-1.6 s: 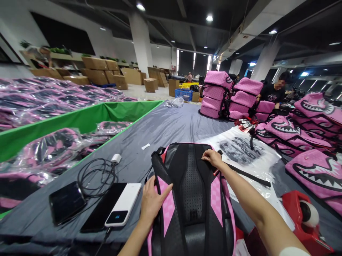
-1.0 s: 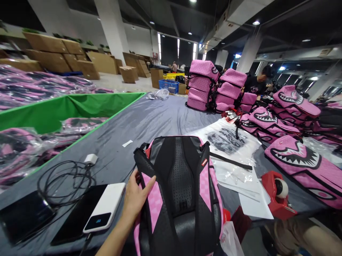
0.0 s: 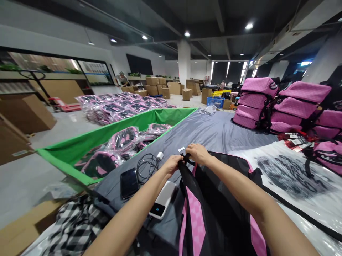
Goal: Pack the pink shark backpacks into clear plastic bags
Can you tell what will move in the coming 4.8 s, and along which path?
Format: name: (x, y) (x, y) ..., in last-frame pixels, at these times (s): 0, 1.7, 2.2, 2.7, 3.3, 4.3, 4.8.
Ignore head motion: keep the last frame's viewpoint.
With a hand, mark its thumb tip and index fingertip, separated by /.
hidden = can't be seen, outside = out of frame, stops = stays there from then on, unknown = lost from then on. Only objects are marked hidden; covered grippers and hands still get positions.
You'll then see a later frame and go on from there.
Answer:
pink shark backpack with black straps: (222, 210) (224, 205) (227, 216) (226, 214) (229, 219) (231, 229) (222, 210)
left hand: (185, 158)/(183, 160) (182, 146)/(181, 150) (209, 143)/(206, 149) (227, 164)/(228, 158) (251, 181)/(255, 183) (252, 214)/(256, 219) (220, 165)/(213, 161)

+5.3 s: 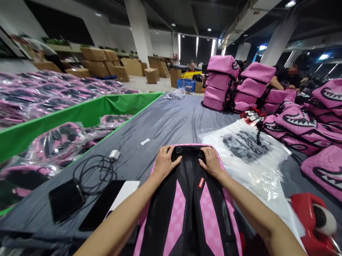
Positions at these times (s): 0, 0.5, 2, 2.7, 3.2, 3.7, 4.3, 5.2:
pink shark backpack with black straps: (190, 205) (189, 211) (189, 187) (186, 176) (187, 183) (186, 193) (189, 197) (192, 189)
clear plastic bag: (248, 153) (248, 153) (248, 153) (248, 153) (248, 153) (248, 153) (248, 153) (243, 145)
left hand: (180, 156)/(177, 148) (185, 159)/(179, 156) (186, 150)/(185, 143) (198, 207)/(195, 211) (187, 184)/(190, 175) (190, 203)/(189, 182) (196, 176)/(196, 161) (196, 175)/(195, 161)
right hand: (200, 159)/(199, 149) (198, 161)/(198, 154) (189, 184)/(185, 173) (191, 176)/(185, 172) (183, 233)/(183, 227) (183, 225)/(184, 222) (202, 155)/(201, 151) (241, 131)/(240, 136)

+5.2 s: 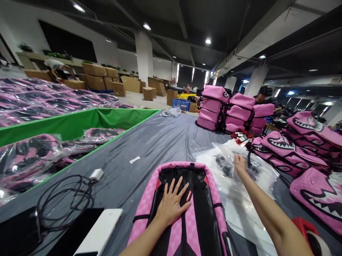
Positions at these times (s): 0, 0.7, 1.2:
pink shark backpack with black straps: (183, 217) (185, 245) (185, 245)
clear plastic bag: (235, 165) (192, 198) (198, 221)
left hand: (188, 200)/(188, 183) (173, 225)/(174, 225) (174, 235)/(185, 216)
right hand: (232, 151)/(232, 156) (181, 223)/(180, 227) (200, 185)/(201, 192)

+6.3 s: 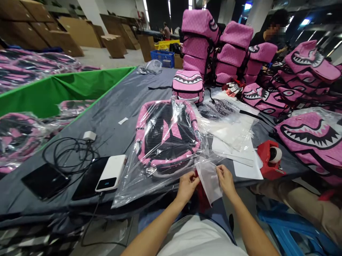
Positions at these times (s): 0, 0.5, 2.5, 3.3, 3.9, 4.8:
clear plastic bag: (163, 151) (163, 151) (176, 149) (175, 152) (168, 156) (177, 154)
left hand: (201, 176)/(197, 182) (199, 178)/(202, 179) (216, 134)/(213, 130) (122, 192)/(120, 196) (126, 213)/(115, 217) (129, 195)/(134, 198)
right hand: (215, 167)/(213, 173) (198, 193)/(200, 173) (223, 150)/(215, 147) (227, 173)/(233, 178) (231, 185)/(236, 190) unknown

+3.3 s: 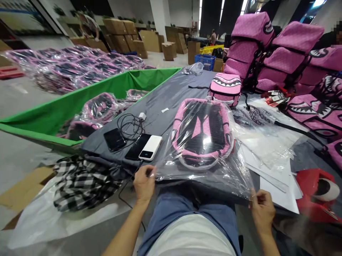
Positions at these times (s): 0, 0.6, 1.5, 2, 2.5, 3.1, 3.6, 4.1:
clear plastic bag: (202, 148) (196, 149) (204, 150) (202, 151) (201, 151) (197, 145) (198, 142) (199, 141)
left hand: (156, 166)/(154, 169) (155, 184)/(147, 184) (160, 170)/(161, 175) unknown
right hand: (252, 188)/(258, 197) (254, 202)/(260, 211) unknown

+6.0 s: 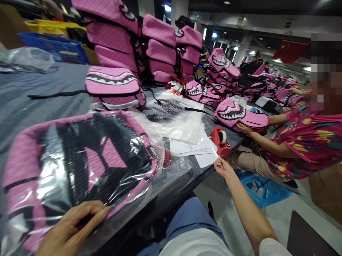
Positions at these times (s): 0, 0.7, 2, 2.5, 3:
clear plastic bag: (94, 174) (97, 176) (96, 179) stops
strip of clear tape: (215, 152) (128, 183) hidden hidden hidden
strip of clear tape: hidden hidden hidden (226, 145) (214, 153)
left hand: (106, 209)/(104, 216) (110, 204)/(105, 215) (54, 244)/(62, 240) unknown
right hand: (218, 153)/(223, 160) (138, 184)/(138, 177) (231, 141)/(234, 145) (227, 140)/(229, 146) (216, 149)/(222, 160)

